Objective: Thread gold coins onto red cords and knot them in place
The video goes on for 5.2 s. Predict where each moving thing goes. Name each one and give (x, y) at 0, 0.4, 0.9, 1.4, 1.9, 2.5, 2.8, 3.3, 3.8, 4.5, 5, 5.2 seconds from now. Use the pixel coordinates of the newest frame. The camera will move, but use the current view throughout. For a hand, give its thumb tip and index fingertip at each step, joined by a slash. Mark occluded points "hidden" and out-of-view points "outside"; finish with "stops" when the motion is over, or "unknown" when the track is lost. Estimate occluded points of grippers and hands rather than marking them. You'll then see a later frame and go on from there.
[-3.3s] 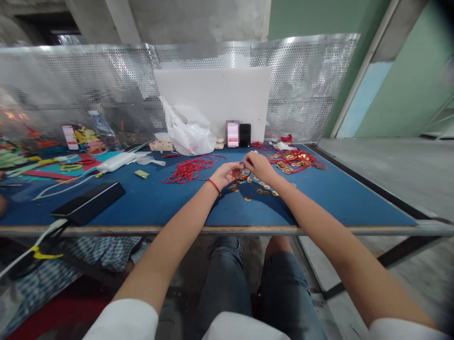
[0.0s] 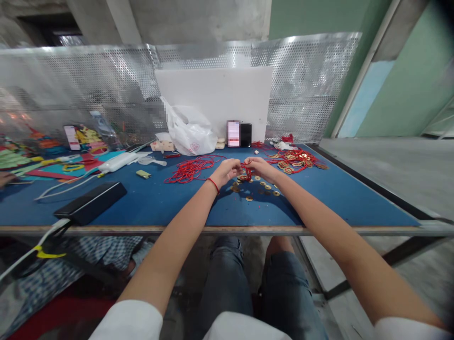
red cord strung with gold coins: (245, 173) (246, 172) (251, 174) (252, 174) (247, 172) (253, 167) (253, 169) (285, 154) hidden hidden hidden hidden
left hand: (242, 165)/(239, 163) (238, 165)/(235, 161) (227, 153)/(223, 154) (230, 154)/(227, 151) (245, 157)/(244, 161) (238, 151)/(234, 161) (227, 147)/(225, 159) (216, 152)/(219, 159) (232, 172)/(230, 170) (231, 170)/(237, 170) (241, 168)/(247, 167) (246, 172)/(250, 176)
right hand: (245, 166)/(246, 166) (242, 164)/(247, 166) (247, 162)/(253, 166) (248, 162)/(255, 166) (245, 162)/(245, 162) (247, 160)/(248, 158) (245, 163)/(244, 162) (288, 143)/(288, 142) unknown

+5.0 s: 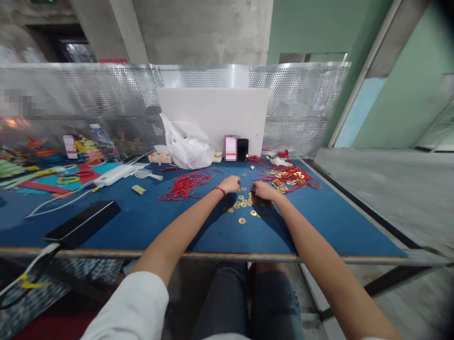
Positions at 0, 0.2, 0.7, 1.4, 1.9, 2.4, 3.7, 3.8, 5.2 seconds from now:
bunch of loose gold coins: (244, 202) (246, 204) (247, 204) (246, 207) (248, 208) (251, 208) (244, 209) (243, 210) (236, 213)
left hand: (237, 187)/(243, 186) (241, 192)/(246, 195) (237, 191)/(241, 191) (227, 199)/(229, 197) (227, 216)/(232, 203) (235, 205)/(235, 197) (239, 218)/(233, 209) (238, 216)/(234, 207) (235, 216)/(229, 213)
right hand: (259, 192)/(252, 191) (255, 195)/(246, 196) (260, 191)/(254, 191) (270, 198)/(265, 199) (269, 199)/(266, 197) (280, 199)/(274, 196) (252, 211)/(252, 204) (251, 210)/(252, 205) (239, 213)/(239, 211)

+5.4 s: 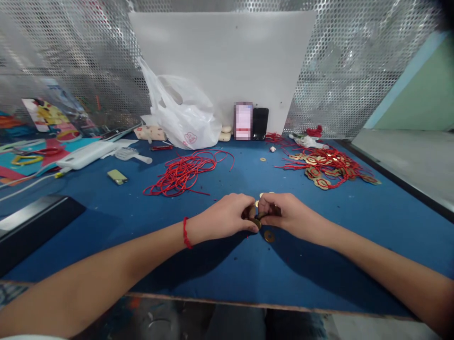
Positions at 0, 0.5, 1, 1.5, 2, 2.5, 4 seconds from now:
bunch of loose gold coins: (257, 218) (260, 210) (264, 209) (265, 208) (261, 215) (270, 228) (269, 211)
left hand: (262, 231)/(250, 222) (267, 228)/(260, 210) (266, 224)/(265, 204) (263, 219)/(268, 195) (263, 212)/(257, 202) (267, 198)/(257, 198) (277, 230)/(274, 198)
right hand: (262, 219)/(264, 216) (261, 215)/(265, 212) (264, 214)/(263, 213) (266, 214)/(264, 209) (260, 227)/(261, 224) (275, 241)/(267, 233) (275, 230)/(270, 213)

